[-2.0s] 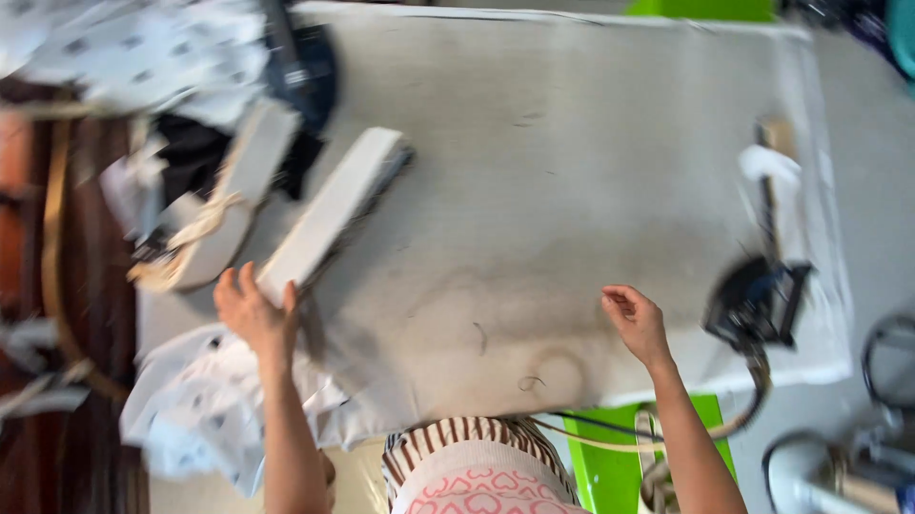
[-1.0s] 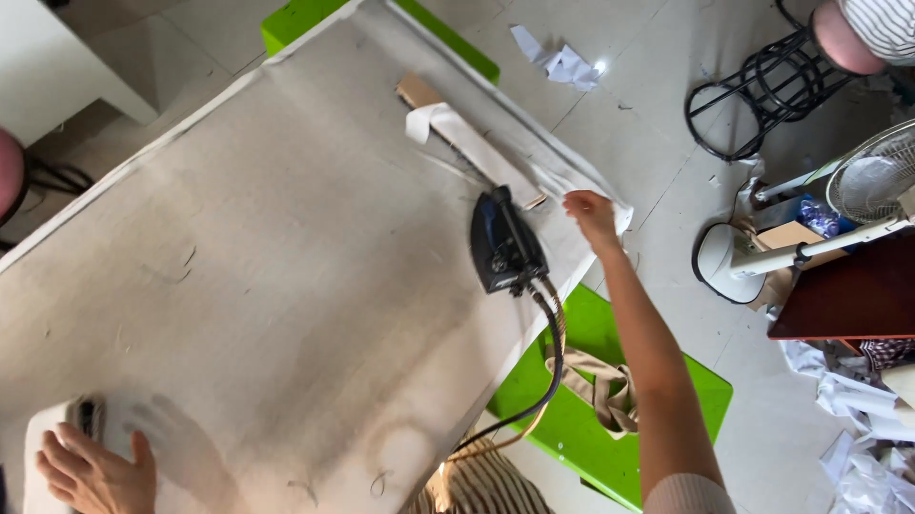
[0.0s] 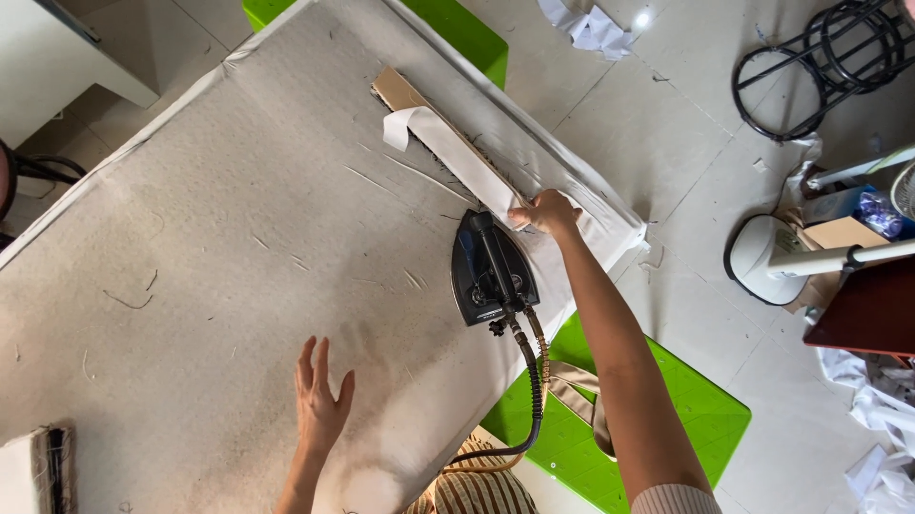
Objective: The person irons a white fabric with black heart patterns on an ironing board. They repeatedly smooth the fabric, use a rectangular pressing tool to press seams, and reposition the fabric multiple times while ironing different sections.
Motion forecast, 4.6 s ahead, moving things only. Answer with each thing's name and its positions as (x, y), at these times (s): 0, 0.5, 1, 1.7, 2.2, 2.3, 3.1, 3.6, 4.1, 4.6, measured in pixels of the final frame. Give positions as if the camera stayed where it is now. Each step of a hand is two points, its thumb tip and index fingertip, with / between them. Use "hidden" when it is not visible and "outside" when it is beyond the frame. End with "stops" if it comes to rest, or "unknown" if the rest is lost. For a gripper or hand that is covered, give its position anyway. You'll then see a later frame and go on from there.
thin stack of white and tan fabric strips: (452, 147) (447, 143) (430, 129) (390, 187) (341, 334) (325, 369) (261, 488) (260, 487) (263, 484) (265, 481)
left hand: (349, 370)/(326, 340) (436, 278)/(435, 257) (446, 141)/(444, 169) (396, 240)/(358, 245) (308, 422)/(304, 399) (288, 456)/(287, 431) outside outside outside outside
right hand: (508, 214)/(542, 213) (505, 188)/(515, 188) (468, 151)/(480, 154) (377, 255)/(397, 270) (375, 362)/(382, 350) (377, 335)/(385, 324) (283, 431)/(288, 409) (316, 384)/(302, 392) (322, 397)/(323, 389) (321, 388)/(322, 386)

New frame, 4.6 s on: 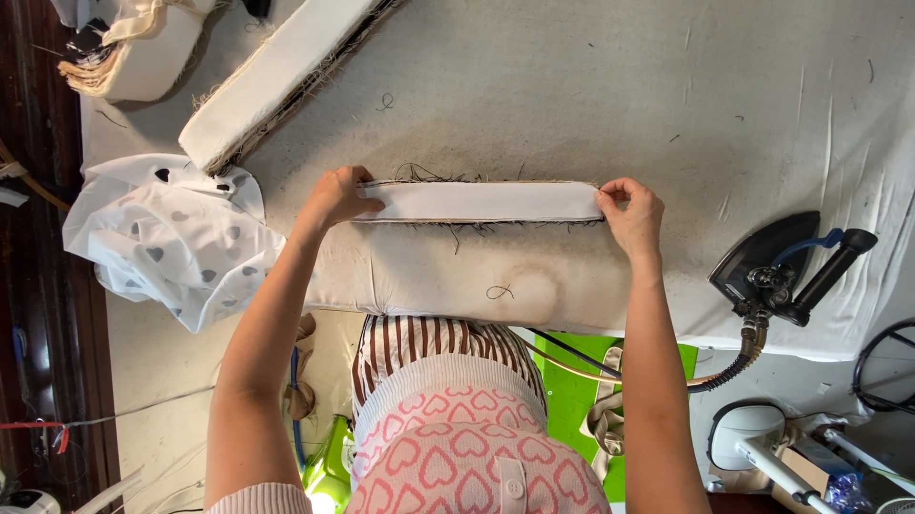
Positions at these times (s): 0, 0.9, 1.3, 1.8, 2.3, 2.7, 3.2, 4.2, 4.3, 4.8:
left hand: (381, 211)/(372, 187) (468, 230)/(477, 186) (469, 232)/(480, 180) (398, 231)/(400, 167) (365, 200)/(356, 173) (362, 213)/(356, 204) (360, 217)/(356, 203) (331, 233)/(308, 204) (296, 248)/(265, 222) (176, 196)/(138, 171)
right hand: (598, 195)/(602, 195) (523, 230)/(523, 183) (525, 231)/(526, 181) (530, 234)/(545, 184) (522, 234)/(542, 188) (570, 231)/(596, 202) (584, 235)/(609, 210) (596, 239)/(609, 218) (596, 246)/(609, 227) (552, 245)/(559, 224)

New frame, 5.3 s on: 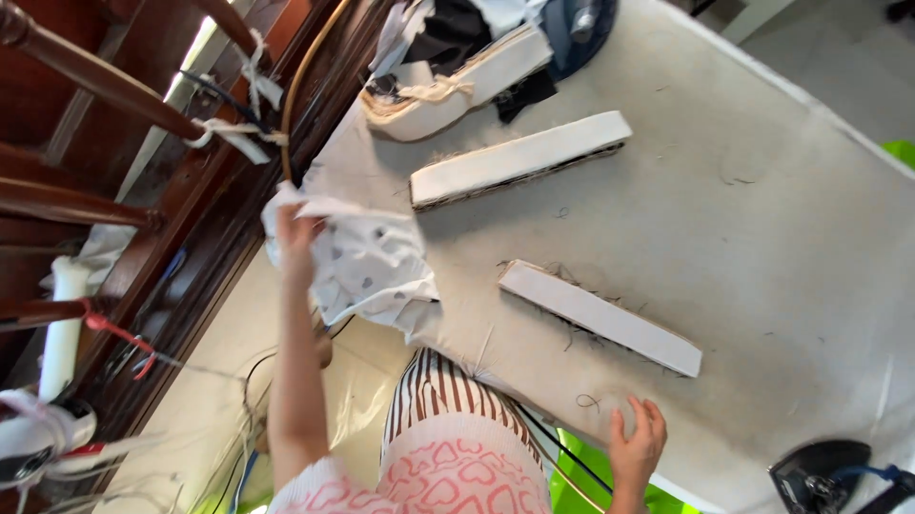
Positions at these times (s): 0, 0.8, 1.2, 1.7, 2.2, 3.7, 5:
white fabric with black hearts: (360, 260) (489, 511) outside outside outside (539, 502) (610, 425)
left hand: (313, 218)/(310, 207) outside outside outside outside (508, 499)/(510, 462) (535, 396)/(545, 392)
right hand: (616, 411)/(629, 397) outside outside outside outside outside (731, 458)/(735, 462)

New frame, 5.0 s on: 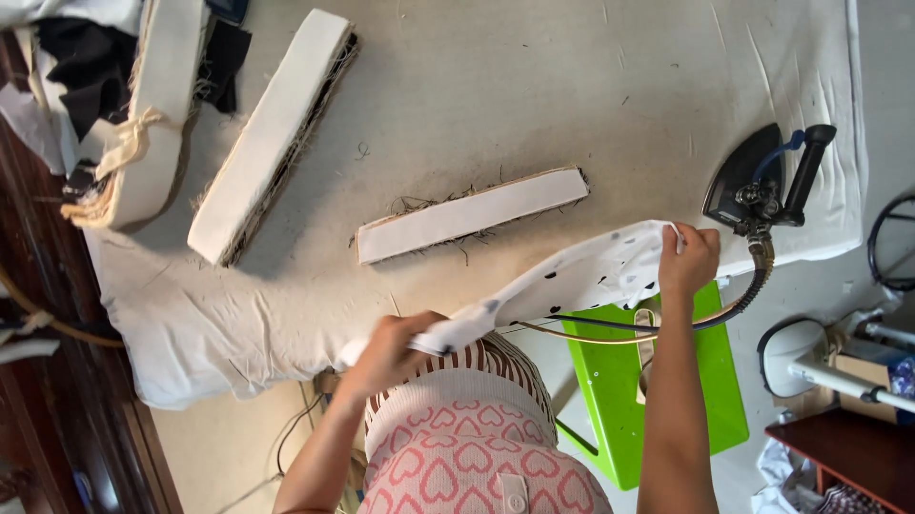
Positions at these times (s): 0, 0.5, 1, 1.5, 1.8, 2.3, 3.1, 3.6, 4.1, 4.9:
white fabric with black hearts: (558, 286) (549, 273) (527, 292) (504, 249) (488, 241) (469, 228) stops
black steam iron with hose: (753, 181) (753, 181) (753, 181) (753, 181) (753, 181) (753, 181) (731, 176) (500, 195) (492, 197) (490, 195)
left hand: (445, 349)/(452, 337) (452, 321)/(454, 319) (368, 331)/(364, 337) (305, 256)/(312, 262) (312, 222)/(305, 238) (322, 227)/(298, 201) (292, 315)/(270, 305) (257, 313)/(230, 305) (257, 315)/(229, 305) (248, 316)/(225, 303)
right hand: (668, 229)/(674, 229) (592, 275)/(612, 253) (692, 209)/(692, 203) (687, 102)/(686, 111) (640, 90)/(639, 94) (718, 106)/(736, 85) (756, 145)/(756, 167) (492, 221)/(514, 189) (481, 224)/(500, 195) (482, 233)/(501, 203)

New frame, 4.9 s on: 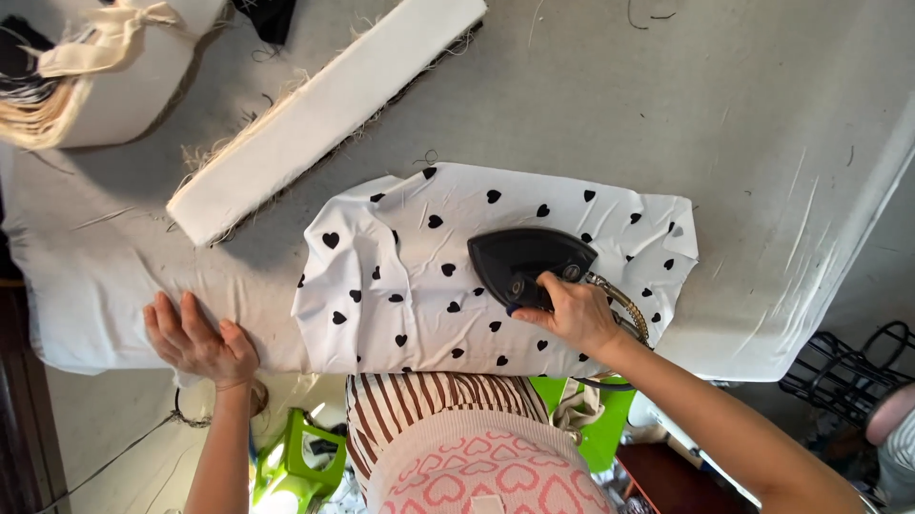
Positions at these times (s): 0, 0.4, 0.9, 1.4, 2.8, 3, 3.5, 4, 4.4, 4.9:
black steam iron with hose: (530, 266) (582, 294) (567, 279) (560, 257) (615, 279) (607, 267) (604, 270) (624, 299) (464, 318) (403, 265)
left hand: (219, 323)/(189, 295) (219, 331)/(189, 303) (224, 325)/(191, 296) (227, 318)/(187, 292) (229, 323)/(191, 297) (229, 320)/(192, 296) (225, 324)/(194, 295) (230, 321)/(198, 298) (195, 317)/(180, 300) (129, 326)/(127, 295)
right hand: (517, 319)/(543, 287) (578, 313)/(591, 278) (559, 303)/(576, 261) (547, 303)/(567, 275) (609, 298)/(624, 270) (608, 296)/(623, 262) (609, 300)/(629, 264) (634, 298)/(649, 297) (467, 344)/(505, 316) (406, 313)/(439, 284)

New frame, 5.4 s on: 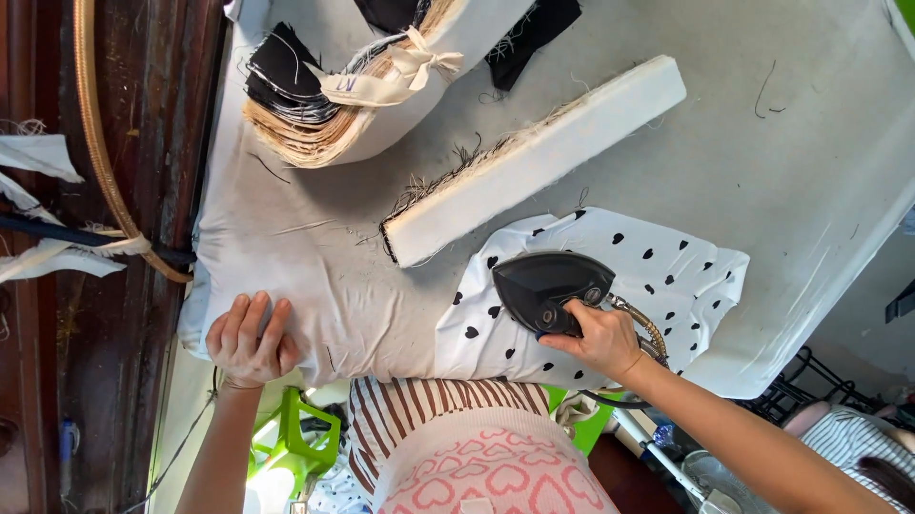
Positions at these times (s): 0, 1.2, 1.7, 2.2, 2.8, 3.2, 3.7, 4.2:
black steam iron with hose: (550, 290) (550, 291) (595, 316) (548, 297) (542, 289) (548, 301) (605, 300) (599, 288)
right hand: (544, 339)/(573, 321) (537, 333)/(568, 310) (578, 341)/(603, 331) (526, 347)/(553, 316) (524, 339)/(550, 314) (529, 341)/(553, 309) (585, 333)/(611, 309) (587, 333)/(609, 306)

